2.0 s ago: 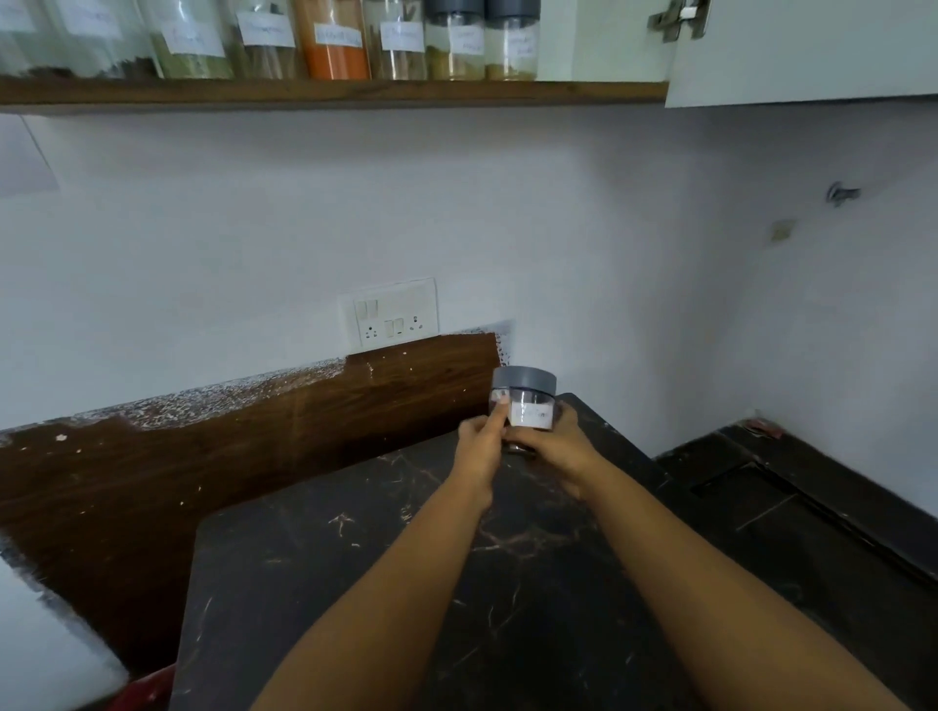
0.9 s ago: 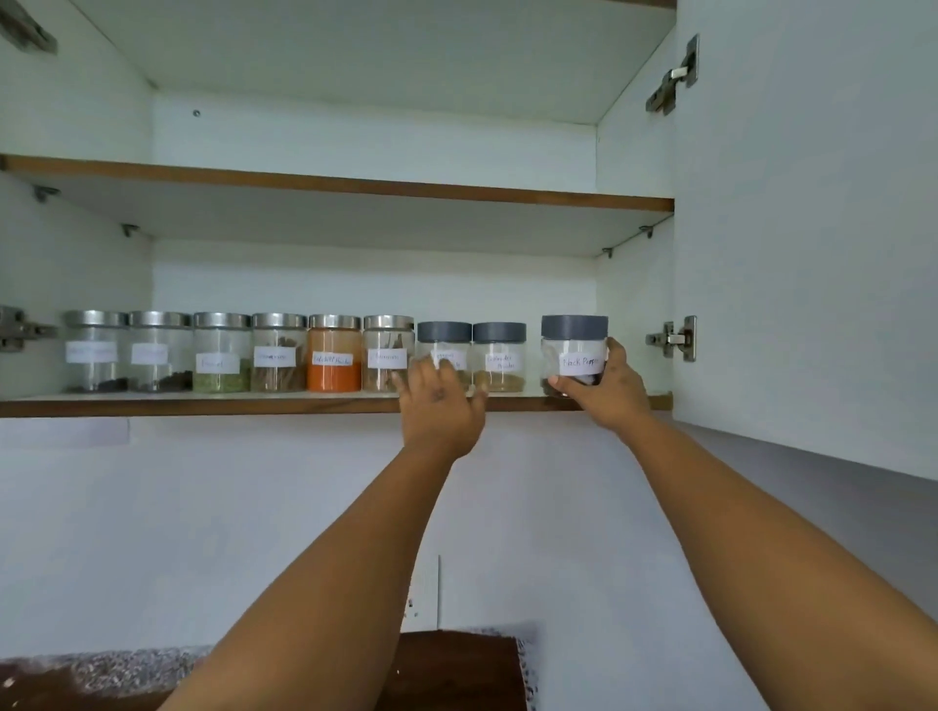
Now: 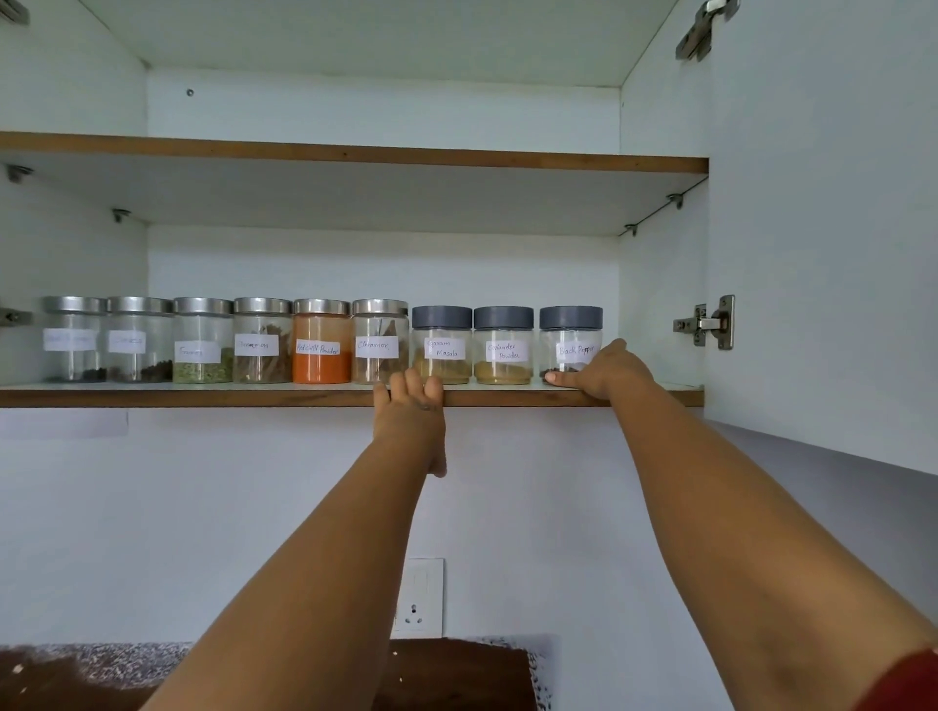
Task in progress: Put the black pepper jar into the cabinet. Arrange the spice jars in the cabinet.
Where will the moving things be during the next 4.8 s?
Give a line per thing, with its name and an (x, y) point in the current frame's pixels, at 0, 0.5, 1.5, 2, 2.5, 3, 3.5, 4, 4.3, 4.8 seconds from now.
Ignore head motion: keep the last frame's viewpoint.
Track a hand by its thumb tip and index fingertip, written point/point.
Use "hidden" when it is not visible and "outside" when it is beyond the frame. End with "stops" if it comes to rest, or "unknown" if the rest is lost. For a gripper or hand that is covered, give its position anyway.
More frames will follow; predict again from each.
steel-lidded jar of dark peppercorns: (73, 340) (73, 340) (73, 340) (73, 340) (73, 340) (69, 342) (131, 343) stops
steel-lidded jar of cloves: (139, 340) (139, 340) (139, 340) (139, 340) (139, 340) (139, 340) (151, 341) (174, 343) (193, 339) (193, 339)
left hand: (444, 461)/(427, 379) (446, 462)/(428, 378) (430, 448)/(416, 375) (260, 426)/(246, 367) (31, 346)/(60, 314) (35, 284)/(71, 273) (94, 300)/(116, 302) (112, 318)/(145, 308) (114, 308)/(157, 293) (165, 268)/(198, 279)
right hand: (544, 376)/(608, 354) (539, 377)/(600, 367) (495, 414)/(528, 384) (263, 426)/(288, 376) (88, 347)/(97, 309) (138, 285)/(138, 259) (173, 297)/(158, 301) (182, 310)/(176, 314) (168, 282)/(173, 261) (250, 268)/(264, 270)

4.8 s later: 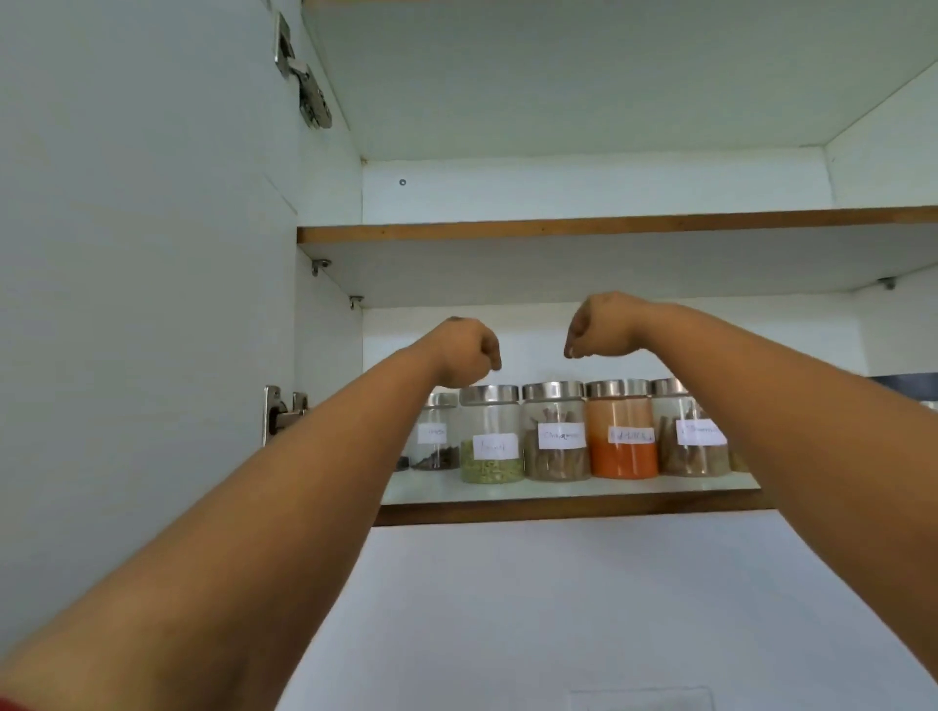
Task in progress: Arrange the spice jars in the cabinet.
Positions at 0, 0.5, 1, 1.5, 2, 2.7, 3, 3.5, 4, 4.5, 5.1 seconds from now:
steel-lidded jar of cinnamon sticks: (555, 431) (542, 429) (533, 428) (541, 424) stops
steel-lidded jar of red chilli powder: (621, 430) (621, 430) (621, 430) (621, 430) (621, 430) (598, 426) stops
steel-lidded jar of brown bark spice: (692, 430) (692, 430) (692, 430) (692, 430) (692, 430) (661, 424) (649, 424) (691, 418) stops
grey-lidded garam masala jar: (757, 424) (757, 424) (757, 424) (757, 424) (757, 424) (757, 424) (757, 424) (757, 424) (757, 424) (757, 424) (721, 424)
grey-lidded coriander powder jar: (909, 388) (909, 388) (909, 388) (909, 388) (909, 388) (909, 388) (909, 388) (909, 388) (909, 388) (836, 423) (776, 422)
left hand: (475, 354)/(497, 363) (473, 377)/(496, 377) (473, 389)/(493, 383) (563, 354)/(574, 330) (628, 362)/(629, 351) (584, 389)/(590, 378) (578, 399)/(585, 386) (593, 401)/(591, 367) (761, 362)/(769, 337) (743, 382)/(736, 378) (691, 393)/(695, 383)
right hand: (570, 349)/(567, 349) (555, 384)/(548, 382) (546, 389)/(537, 383) (671, 325)/(635, 302) (742, 363)/(684, 340) (662, 391)/(645, 383) (651, 399)/(638, 390) (688, 361)/(639, 315) (882, 344)/(818, 331) (835, 382)/(803, 382) (779, 392)/(760, 392)

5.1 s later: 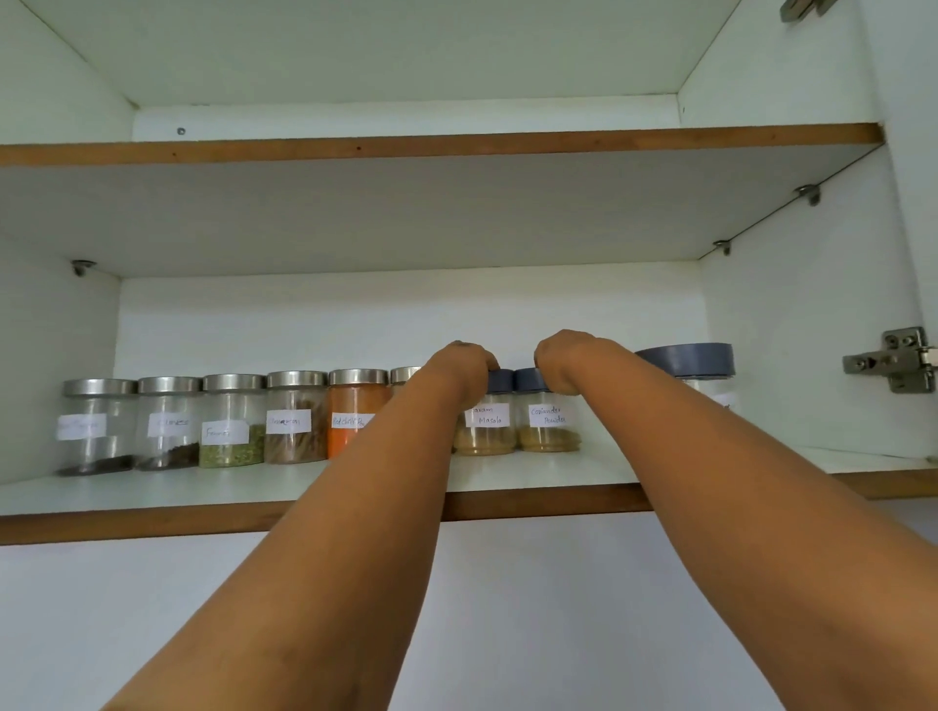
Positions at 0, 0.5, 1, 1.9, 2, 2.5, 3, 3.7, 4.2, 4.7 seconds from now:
grey-lidded black pepper jar: (692, 393) (692, 393) (692, 393) (655, 406) (642, 405) (614, 406) stops
left hand: (470, 377)/(492, 365) (477, 379)/(495, 368) (508, 360)/(506, 326) (639, 447)/(605, 492) (638, 449)/(604, 487) (633, 446)/(603, 489) (634, 443)/(608, 497) (634, 451)/(609, 495) (633, 453)/(606, 488) (644, 529)/(569, 479)
right hand: (570, 375)/(560, 376) (560, 377)/(549, 363) (553, 337)/(534, 307) (656, 362)/(637, 352) (656, 371)/(628, 353) (633, 393)/(597, 364) (631, 352)/(639, 393) (654, 350)/(668, 380) (635, 449)/(645, 471) (709, 494)/(697, 445)

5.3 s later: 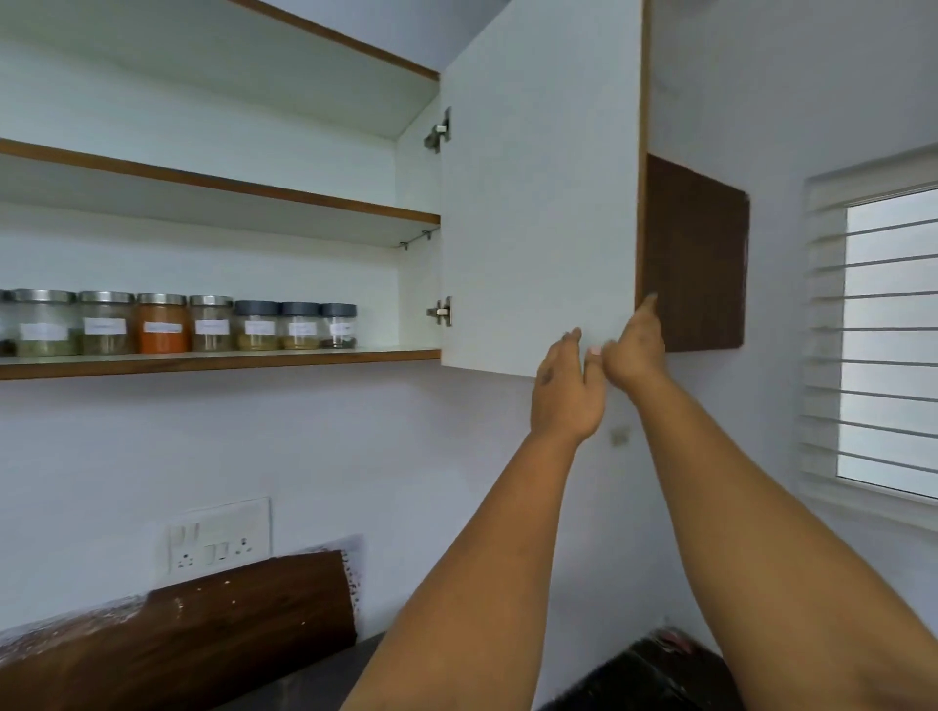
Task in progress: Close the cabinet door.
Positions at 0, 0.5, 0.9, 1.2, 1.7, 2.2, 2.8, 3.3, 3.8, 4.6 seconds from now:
brown wooden cabinet door with white marks: (542, 191) (421, 162) (339, 196) (331, 213) (327, 201) stops
left hand: (592, 347)/(574, 326) (390, 324)/(379, 313) (225, 328)/(227, 314) (205, 325)/(210, 317) (196, 337)/(185, 298) outside unknown
right hand: (603, 340)/(655, 294) (397, 334)/(409, 323) (236, 359)/(261, 298) (204, 367)/(232, 305) (211, 356)/(227, 312) outside unknown

